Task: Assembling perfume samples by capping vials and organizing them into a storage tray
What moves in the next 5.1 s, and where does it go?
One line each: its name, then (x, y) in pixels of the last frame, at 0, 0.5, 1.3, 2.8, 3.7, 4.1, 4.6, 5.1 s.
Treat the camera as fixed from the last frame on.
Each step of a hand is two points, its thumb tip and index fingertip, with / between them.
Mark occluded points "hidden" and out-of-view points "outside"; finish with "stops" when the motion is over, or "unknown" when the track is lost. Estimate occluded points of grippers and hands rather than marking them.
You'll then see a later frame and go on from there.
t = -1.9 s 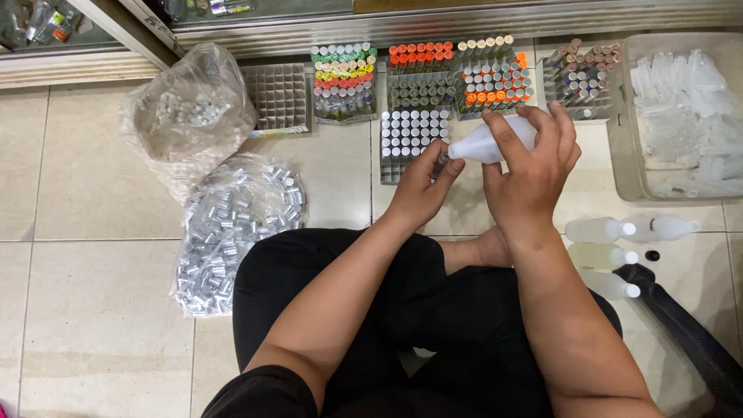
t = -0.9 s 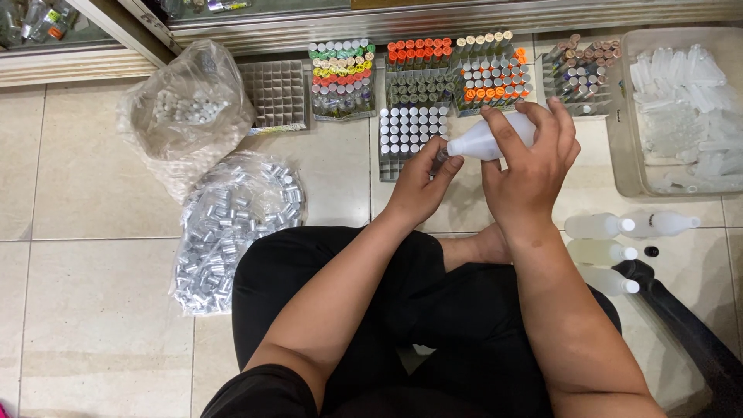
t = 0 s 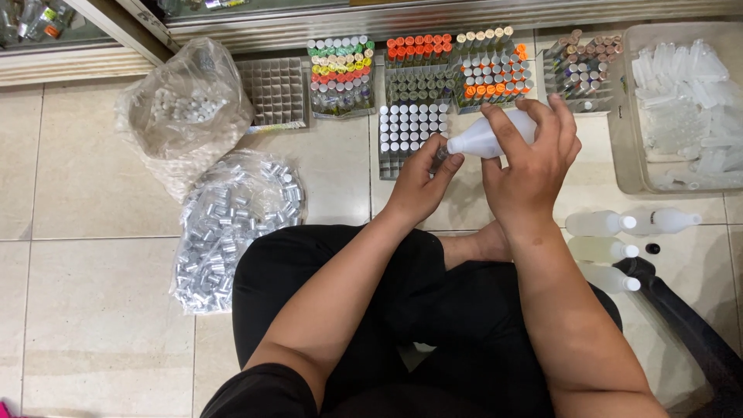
white plastic squeeze bottle: (491, 136) (489, 139) (517, 127) (505, 148) stops
small clear glass vial: (439, 159) (439, 160) (433, 146) (412, 151) (338, 153) (250, 160) (167, 165) (143, 157)
left hand: (460, 154)/(455, 161) (459, 154)/(455, 160) (448, 148)/(447, 148) (426, 152)/(426, 149) (353, 158)/(356, 152) (264, 164)/(266, 156) (182, 161)/(181, 154) (157, 152)/(155, 143)
right hand: (492, 141)/(485, 110) (488, 146)/(484, 111) (495, 142)/(523, 112) (580, 126)/(583, 122) (488, 171)/(482, 151) (417, 161)/(416, 149) (250, 127)/(252, 123) (222, 111)/(215, 111)

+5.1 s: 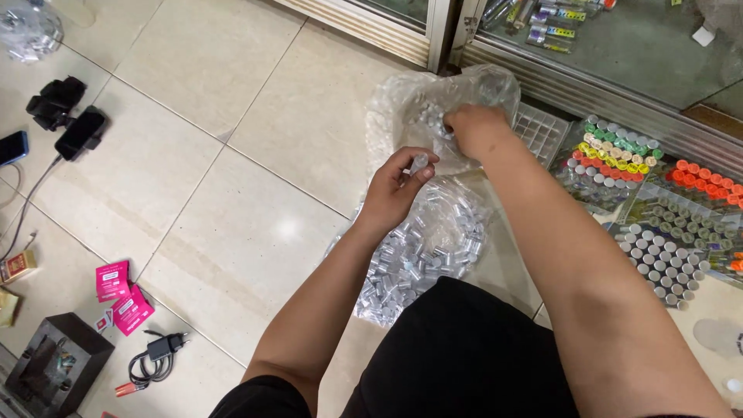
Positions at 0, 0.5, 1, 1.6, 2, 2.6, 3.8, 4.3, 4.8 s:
small clear glass vial: (417, 165) (432, 173) (543, 237) outside outside outside (722, 377) (706, 379) (737, 382)
small white vial plug: hidden hidden (599, 270) outside outside outside hidden hidden outside
left hand: (433, 169)/(435, 159) (448, 178)/(452, 167) (568, 248)/(571, 234) outside outside outside outside (728, 386)/(728, 377) outside
right hand: (459, 131)/(448, 125) (461, 116)/(460, 116) (593, 282)/(595, 263) outside outside outside (742, 389)/outside (712, 375)/(734, 389) outside

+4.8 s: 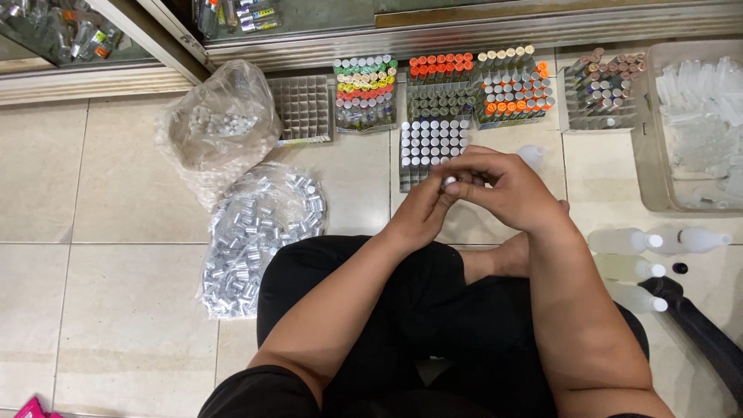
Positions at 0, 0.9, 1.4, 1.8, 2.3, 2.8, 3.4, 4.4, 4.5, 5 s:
small clear glass vial: (447, 186) (409, 162) (373, 163) (235, 206) (204, 222) (222, 221) (335, 200) (457, 189) stops
small white vial plug: (449, 181) (412, 155) (374, 155) (235, 196) (206, 214) (224, 209) hidden hidden hidden hidden
silver metal vial cap: hidden hidden hidden hidden hidden (259, 194) (323, 197) (470, 188) (478, 185) (475, 180)
left hand: (457, 185)/(464, 178) (417, 167)/(422, 166) (377, 175)/(387, 165) (242, 204)/(247, 194) (211, 220)/(213, 211) (235, 217)/(230, 207) (351, 202)/(349, 182) (469, 199)/(468, 177) (471, 198)/(468, 177) (466, 195)/(464, 173)
right hand: (443, 187)/(443, 179) (496, 123)/(480, 141) (433, 202)/(420, 166) (288, 222)/(299, 215) (283, 233)/(295, 224) (260, 192)/(264, 181) (334, 196)/(319, 185) (471, 172)/(500, 204) (489, 167)/(490, 189) (493, 157)/(492, 201)

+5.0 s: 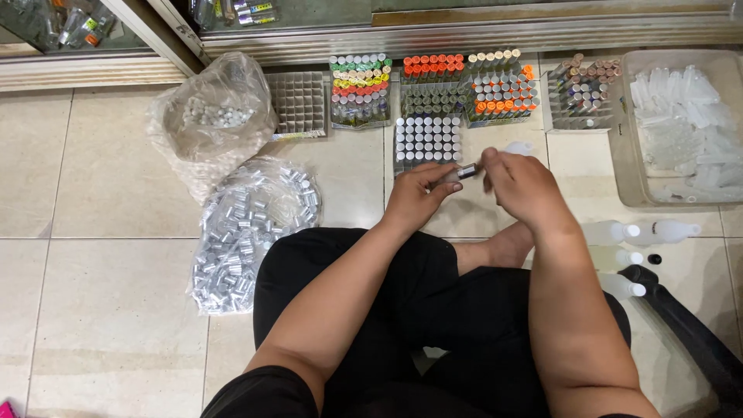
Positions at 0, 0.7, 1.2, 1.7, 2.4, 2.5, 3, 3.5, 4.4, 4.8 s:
small clear glass vial: (450, 176) (446, 180) (438, 182) (614, 129) (469, 165) (515, 141) (436, 181) (426, 190) (498, 162) (478, 163)
silver metal vial cap: (468, 171) (454, 175) (536, 168) (660, 157) (498, 159) (558, 149) (464, 177) (448, 181) (540, 158) (519, 161)
left hand: (458, 186)/(456, 165) (453, 188)/(450, 168) (447, 190)/(448, 172) (345, 126)/(379, 113) (371, 129)/(435, 124) (346, 129)/(404, 117) (376, 129)/(444, 125) (386, 140)/(448, 137) (367, 128)/(438, 116) (362, 126)/(437, 115)
right hand: (486, 148)/(483, 191) (460, 166)/(463, 164) (447, 162)/(443, 180) (659, 117)/(642, 152) (472, 149)/(475, 162) (551, 120)/(534, 147) (502, 133)/(493, 153) (428, 174)/(440, 181) (517, 134)/(513, 158) (496, 137)/(496, 163)

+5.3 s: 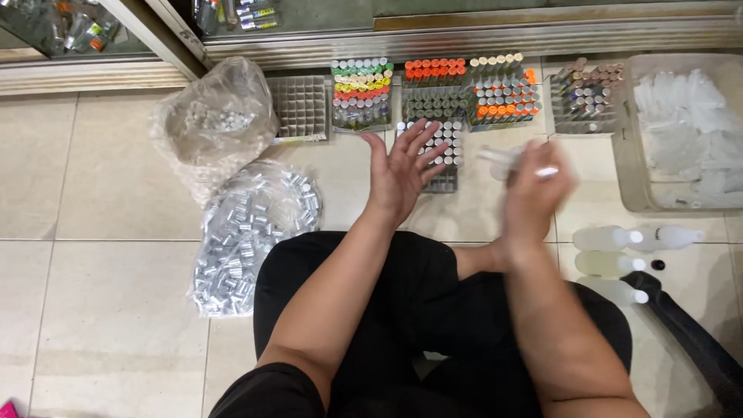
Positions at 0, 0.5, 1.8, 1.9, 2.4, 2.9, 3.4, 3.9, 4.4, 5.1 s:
small clear glass vial: (504, 159) (429, 191) (478, 178) (520, 156) (430, 191) (437, 198) (485, 174) (468, 180) (425, 195) (421, 190)
silver metal vial cap: (546, 172) (458, 186) (505, 170) (564, 165) (458, 189) (459, 184) (525, 172) (503, 191) (451, 193) (449, 189)
left hand: (359, 135)/(427, 118) (373, 142)/(439, 128) (358, 142)/(433, 121) (355, 140)/(424, 118) (378, 142)/(469, 146) (374, 143)/(441, 124) (357, 136)/(430, 115) (365, 137)/(445, 123) (380, 143)/(449, 137) (383, 139)/(448, 137)
right hand: (532, 143)/(522, 164) (443, 171)/(438, 188) (476, 162)/(478, 168) (549, 138)/(538, 168) (443, 173)/(445, 191) (440, 182)/(438, 180) (498, 159)/(503, 177) (473, 172)/(471, 185) (431, 180)/(445, 195) (430, 172)/(433, 188)

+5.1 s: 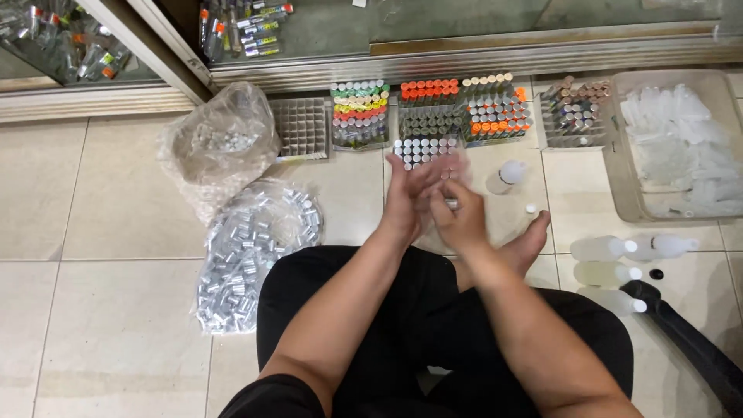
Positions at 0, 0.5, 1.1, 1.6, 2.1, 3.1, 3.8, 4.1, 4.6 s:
small clear glass vial: (424, 204) (433, 217) (510, 182) (423, 206) (449, 212) (445, 221) (425, 219) (470, 186) (453, 177)
silver metal vial cap: (450, 203) (454, 206) (557, 194) (449, 205) (474, 205) (468, 210) (446, 211) (502, 178) (465, 168)
left hand: (386, 157)/(448, 154) (371, 162)/(444, 148) (366, 155)/(434, 138) (367, 162)/(437, 145) (376, 167)/(446, 150) (366, 165)/(444, 145) (365, 160)/(440, 146) (328, 149)/(383, 134) (348, 141)/(380, 143)
right hand: (432, 187)/(435, 203) (434, 204)/(443, 206) (525, 170)/(518, 194) (459, 191)/(463, 199) (455, 194)/(466, 200) (451, 199)/(461, 206) (437, 196)/(445, 206) (477, 171)/(490, 190) (452, 181)/(461, 168)

